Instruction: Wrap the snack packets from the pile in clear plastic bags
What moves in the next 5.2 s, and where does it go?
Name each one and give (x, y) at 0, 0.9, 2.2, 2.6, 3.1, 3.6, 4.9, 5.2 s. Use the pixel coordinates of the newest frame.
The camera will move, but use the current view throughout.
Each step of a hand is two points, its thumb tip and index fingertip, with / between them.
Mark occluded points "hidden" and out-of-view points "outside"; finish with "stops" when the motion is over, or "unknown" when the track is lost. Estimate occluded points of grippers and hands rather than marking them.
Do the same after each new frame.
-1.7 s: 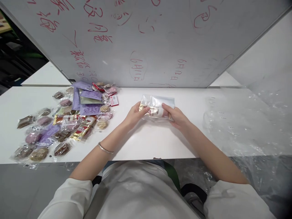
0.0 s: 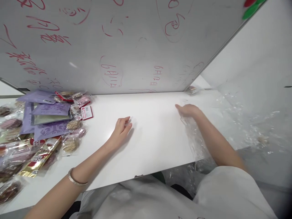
small clear plastic bag: hidden (131, 133) (119, 138) (119, 141) (119, 141) (119, 141) (123, 131) (124, 133)
round tan snack in clear wrapper: (70, 145) (70, 145) (70, 145) (80, 147) (94, 149) (123, 141) (120, 146) (121, 145)
small beige snack in clear wrapper: (74, 125) (74, 125) (74, 125) (74, 125) (76, 120) (133, 142) (134, 143) (133, 148)
left hand: (130, 123)/(130, 118) (118, 129)/(115, 123) (104, 161)/(93, 175) (78, 146)/(69, 144) (95, 155)/(93, 141) (124, 147)/(126, 135) (115, 137)/(112, 147) (120, 149)/(126, 143)
right hand: (179, 103)/(187, 104) (153, 142)/(161, 127) (133, 109)/(135, 100) (103, 122)/(99, 114) (85, 122)/(83, 120) (141, 140)/(136, 140) (130, 134)/(138, 140) (131, 138)/(129, 133)

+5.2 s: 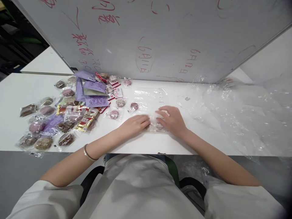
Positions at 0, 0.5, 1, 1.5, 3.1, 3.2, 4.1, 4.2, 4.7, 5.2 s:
small clear plastic bag: (153, 111) (153, 114) (152, 115) (152, 116) (287, 74) hidden hidden hidden hidden hidden
large clear plastic bag with green mark: hidden hidden hidden hidden (213, 107) (213, 107) (193, 106) (182, 104) (152, 121) (151, 128)
left hand: (146, 125)/(151, 122) (144, 121)/(143, 113) (141, 126)/(143, 120) (146, 131)/(148, 118) (149, 113)/(151, 105) (148, 111)/(150, 104) (148, 107)/(148, 102) (147, 105)/(143, 99) (135, 111)/(136, 108) (100, 89)/(92, 88)
right hand: (158, 118)/(155, 114) (163, 120)/(163, 116) (163, 129)/(158, 123) (162, 135)/(157, 126) (270, 94)/(282, 88) unknown

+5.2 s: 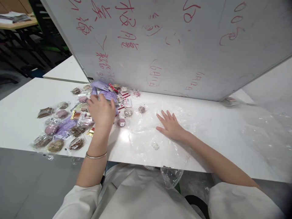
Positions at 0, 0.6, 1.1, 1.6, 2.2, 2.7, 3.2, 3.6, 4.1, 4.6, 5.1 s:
large clear plastic bag with green mark: (160, 140) (162, 136) (162, 136) (162, 136) (162, 136) (170, 131) (168, 132) (166, 130) (167, 124) (167, 127) (167, 127)
purple and silver flat packets: (108, 96) (105, 87) (157, 139) (156, 135) (156, 135) (164, 135) (163, 136) (164, 139) (164, 130) (166, 128) (166, 128)
left hand: (115, 99)/(108, 97) (109, 94)/(114, 89) (147, 125)/(146, 125) (146, 163)/(156, 147) (139, 143)/(146, 145) (153, 126)/(151, 134) (156, 109)/(155, 121) (155, 113)/(156, 109) (153, 137)/(161, 124) (150, 123)/(152, 122) (161, 144)/(167, 132)
right hand: (158, 126)/(157, 114) (156, 120)/(152, 106) (164, 132)/(162, 125) (159, 168)/(154, 151) (183, 153)/(171, 148) (181, 146)/(178, 132) (175, 129)/(182, 135) (177, 132)/(175, 135) (173, 136)/(175, 122) (185, 129)/(181, 131) (188, 131)/(197, 120)

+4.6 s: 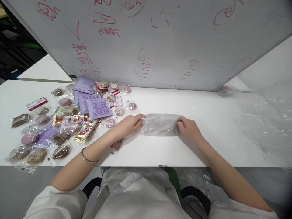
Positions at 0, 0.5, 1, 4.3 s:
large clear plastic bag with green mark: (160, 124) (160, 125) (154, 125) (228, 88)
purple and silver flat packets: (160, 125) (160, 125) (158, 124) (228, 87)
left hand: (142, 121)/(144, 120) (155, 143)/(161, 130) (153, 138)/(161, 129) (133, 115)/(134, 109)
right hand: (179, 124)/(175, 127) (183, 126)/(192, 114) (159, 138)/(159, 121) (215, 116)/(215, 115)

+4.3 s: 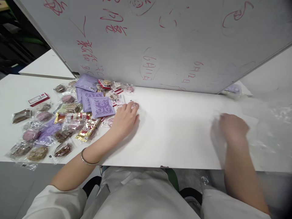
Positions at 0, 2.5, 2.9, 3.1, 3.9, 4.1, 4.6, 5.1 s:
large clear plastic bag: (242, 125) (168, 115) (167, 122) (161, 124) stops
dark red snack in clear wrapper: hidden (152, 127) (153, 132) (152, 134) (153, 128) (153, 126) (154, 126) (153, 123)
round reddish-brown snack in clear wrapper: (135, 106) (135, 106) (135, 106) (135, 106) (134, 105) (133, 105) (131, 103) (150, 113)
left hand: (136, 115)/(137, 108) (154, 131)/(158, 117) (153, 137)/(155, 124) (150, 138)/(152, 127) (137, 106)/(135, 102) (139, 110)/(134, 103) (138, 105)/(135, 96) (159, 138)/(160, 130)
right hand: (218, 118)/(217, 117) (162, 107)/(154, 102) (181, 114)/(181, 114) (210, 117)/(213, 115) (162, 134)/(161, 125) (153, 133)/(149, 123) (156, 130)/(158, 112) (168, 133)/(164, 123)

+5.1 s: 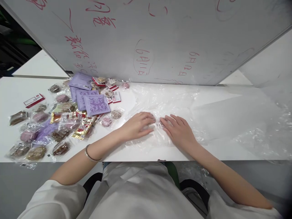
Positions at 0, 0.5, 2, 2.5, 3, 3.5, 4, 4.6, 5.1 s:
large clear plastic bag: (157, 119) (161, 114) (156, 111) (155, 107) (154, 108) (156, 112) (155, 110) (155, 109) (160, 104)
dark red snack in clear wrapper: (148, 118) (148, 115) (149, 121) (147, 118) (148, 109) (148, 114) (147, 110) (145, 108) (144, 107)
round reddish-brown snack in clear wrapper: (145, 109) (165, 119) (165, 119) (163, 114) (161, 108) (161, 113) (160, 110) (159, 110) (157, 106)
left hand: (154, 133)/(156, 125) (141, 137)/(149, 128) (134, 113)/(134, 114) (137, 122)/(144, 116) (133, 105)/(132, 111) (139, 117)/(140, 111) (131, 106)/(133, 107) (146, 119)/(149, 113) (137, 113)/(140, 104)
right hand: (165, 128)/(160, 118) (181, 133)/(171, 129) (178, 109)/(182, 111) (176, 117)/(168, 111) (176, 105)/(176, 107) (177, 113)/(173, 107) (176, 106)/(176, 109) (173, 116)/(166, 106) (187, 100)/(187, 94)

